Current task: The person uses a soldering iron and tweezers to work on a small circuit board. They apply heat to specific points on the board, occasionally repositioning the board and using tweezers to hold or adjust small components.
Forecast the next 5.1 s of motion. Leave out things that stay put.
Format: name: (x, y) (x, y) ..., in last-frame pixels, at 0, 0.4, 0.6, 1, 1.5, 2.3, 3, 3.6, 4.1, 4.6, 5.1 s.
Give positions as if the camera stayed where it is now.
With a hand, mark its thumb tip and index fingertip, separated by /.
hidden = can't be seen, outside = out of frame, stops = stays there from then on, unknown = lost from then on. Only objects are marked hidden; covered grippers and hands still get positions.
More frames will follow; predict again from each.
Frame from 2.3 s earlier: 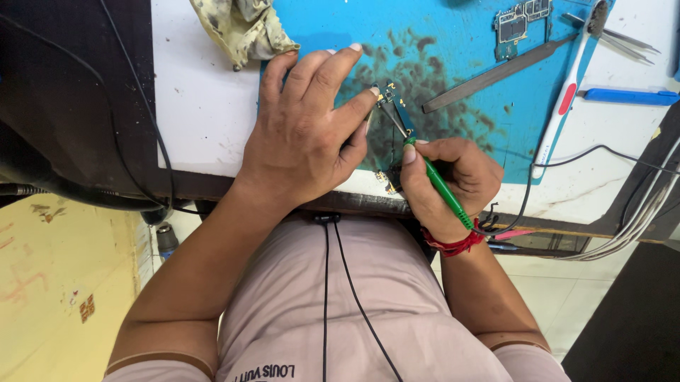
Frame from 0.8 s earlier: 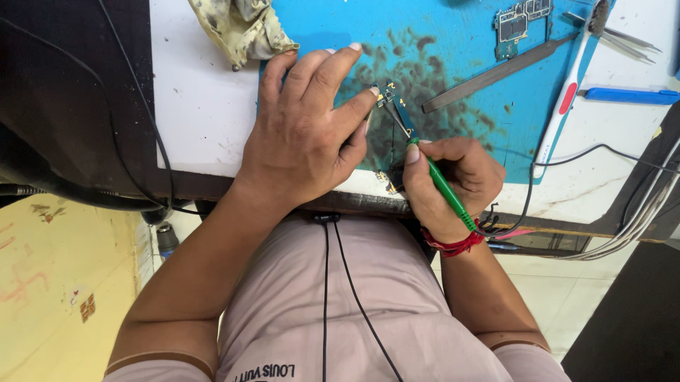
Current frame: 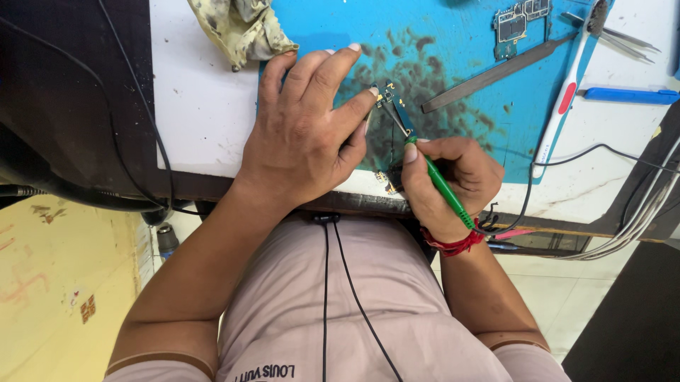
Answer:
green soldering iron: (435, 176) (430, 174) (435, 177) (435, 176) (436, 176) (455, 163) (437, 169) stops
right hand: (412, 146)/(422, 148) (410, 147)/(420, 149) (412, 146)/(422, 150) (414, 146)/(424, 148) (414, 146)/(424, 149) (432, 140)/(441, 133) (412, 147)/(420, 143) (415, 147)/(421, 144) stops

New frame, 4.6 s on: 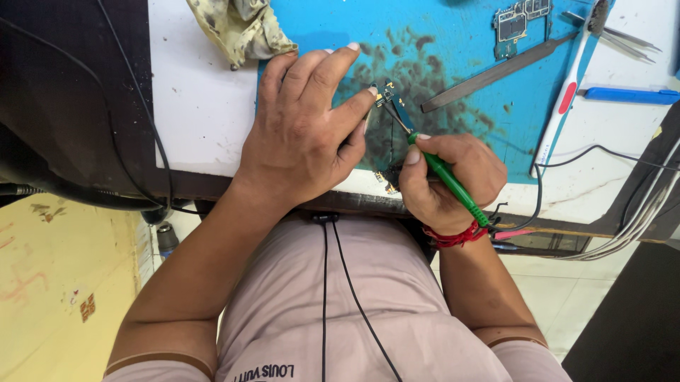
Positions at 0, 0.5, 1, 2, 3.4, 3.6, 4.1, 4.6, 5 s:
green soldering iron: (440, 170) (439, 170) (462, 159) (486, 128) (434, 162) (429, 158) (426, 163) (425, 161) (422, 157)
L-shaped phone circuit board: (407, 122) (407, 122) (407, 122) (394, 144) (415, 67) stops
left hand: (358, 124)/(364, 95) (358, 127)/(364, 96) (357, 124)/(367, 86) (348, 145)/(354, 113) (353, 137)/(346, 123) (350, 136)/(349, 119) (351, 135)/(350, 118) (354, 137)/(354, 117) (355, 135)/(352, 113)
right hand: (418, 146)/(424, 143) (417, 148)/(425, 144) (438, 130)/(446, 120) (461, 118)/(477, 95) (419, 147)/(431, 141) (409, 142)/(421, 138) (406, 143)/(417, 141) stops

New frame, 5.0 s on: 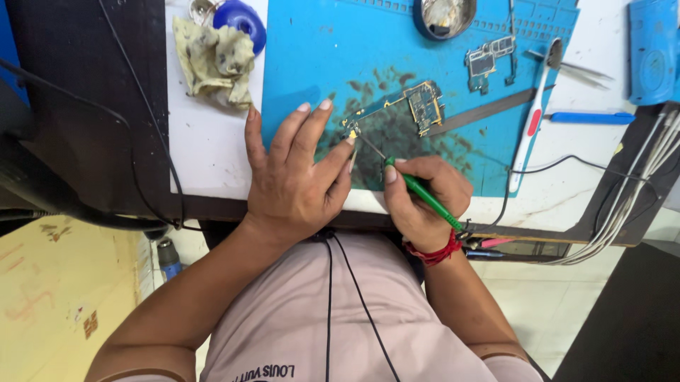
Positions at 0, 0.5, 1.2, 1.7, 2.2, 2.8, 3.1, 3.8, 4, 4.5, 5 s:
green soldering iron: (411, 183) (424, 175) (425, 190) (419, 189) stops
left hand: (349, 163)/(345, 143) (353, 170)/(348, 149) (354, 178)/(351, 154) (355, 176)/(352, 151) stops
right hand: (394, 166)/(404, 165) (407, 165)/(416, 157) (405, 175)/(416, 171) (401, 174)/(413, 174) (397, 173)/(411, 174) (396, 172)/(409, 174) stops

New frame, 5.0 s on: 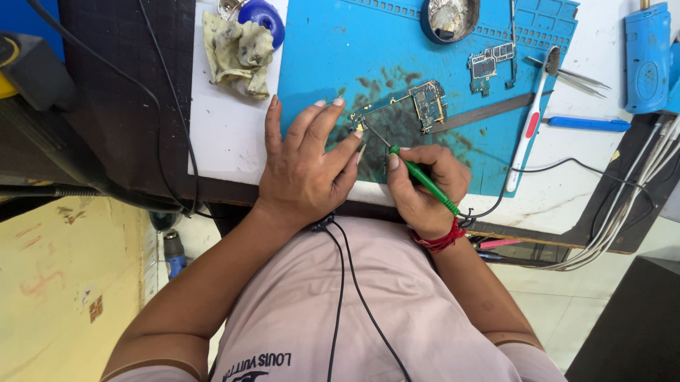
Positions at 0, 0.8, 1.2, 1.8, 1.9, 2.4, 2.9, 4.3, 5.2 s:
green soldering iron: (413, 170) (413, 170) (412, 170) (413, 171) (412, 169) (414, 171) (419, 174) (583, 86) (546, 58)
metal tweezers: (573, 76) (573, 76) (573, 76) (573, 76) (573, 76) (573, 76) (573, 76) (562, 72) (533, 24)
left hand: (356, 156)/(355, 135) (356, 156)/(354, 134) (356, 156)/(354, 134) (356, 155)/(354, 134) (355, 155)/(354, 133) (356, 156)/(354, 134) (356, 155)/(353, 134) (361, 173)/(359, 155) (361, 169)/(357, 153)
right hand: (395, 156)/(406, 155) (396, 156)/(407, 155) (394, 156)/(403, 156) (395, 155)/(405, 155) (395, 155)/(405, 154) (395, 155)/(406, 156) (403, 156)/(412, 154) (585, 96)/(583, 71) (503, 22)/(549, 0)

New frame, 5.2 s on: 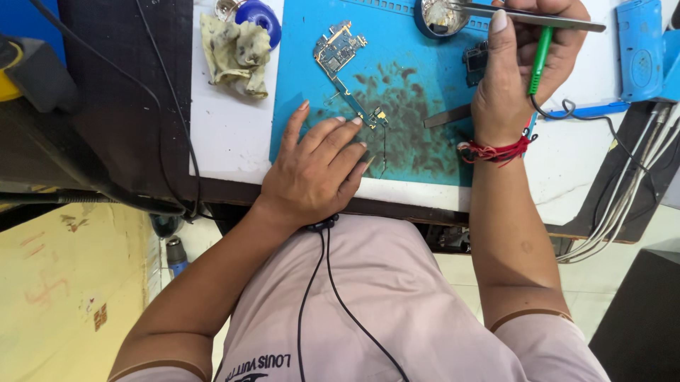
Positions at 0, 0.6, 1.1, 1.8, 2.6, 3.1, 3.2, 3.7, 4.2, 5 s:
green soldering iron: (543, 48) (551, 47) (548, 53) (528, 48) (529, 46) (541, 46) (546, 46) (534, 43) (535, 45) (440, 170)
metal tweezers: (529, 17) (535, 20) (533, 23) (515, 16) (516, 16) (526, 17) (530, 16) (517, 13) (520, 13) (423, 198)
left hand: (364, 164)/(359, 148) (364, 164)/(359, 147) (363, 167)/(358, 150) (362, 164)/(357, 147) (362, 164)/(357, 147) (361, 164)/(356, 147) (361, 164)/(356, 147) (361, 163)/(356, 147) (362, 163)/(356, 147) (386, 153)/(403, 120)
right hand: (500, 15)/outside (505, 22)/(552, 1) (506, 25)/(555, 5) (487, 18)/outside (488, 17)/outside (502, 17)/outside (507, 17)/outside (495, 15)/outside (498, 14)/outside (404, 168)/(424, 174)

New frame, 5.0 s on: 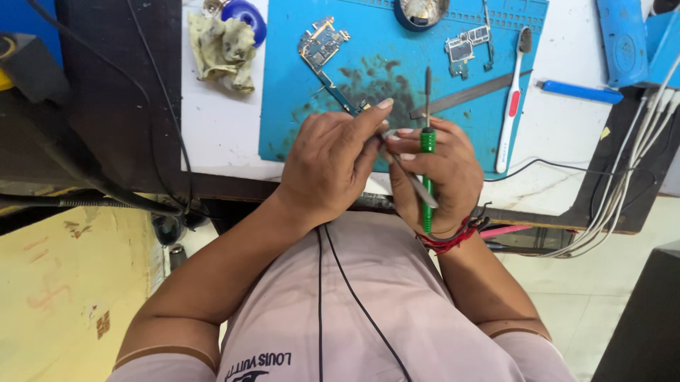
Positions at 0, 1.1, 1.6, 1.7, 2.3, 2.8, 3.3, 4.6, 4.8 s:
green soldering iron: (427, 151) (411, 160) (414, 154) (417, 157) (407, 157) stops
metal tweezers: (409, 175) (319, 112) (309, 111) (308, 112) (311, 113) stops
left hand: (376, 138)/(390, 102) (350, 109)/(336, 103) (346, 108)/(329, 102) stops
right hand: (393, 152)/(412, 155) (400, 152)/(410, 149) (404, 147)/(412, 141) (403, 145)/(412, 143) (392, 143)/(405, 143) stops

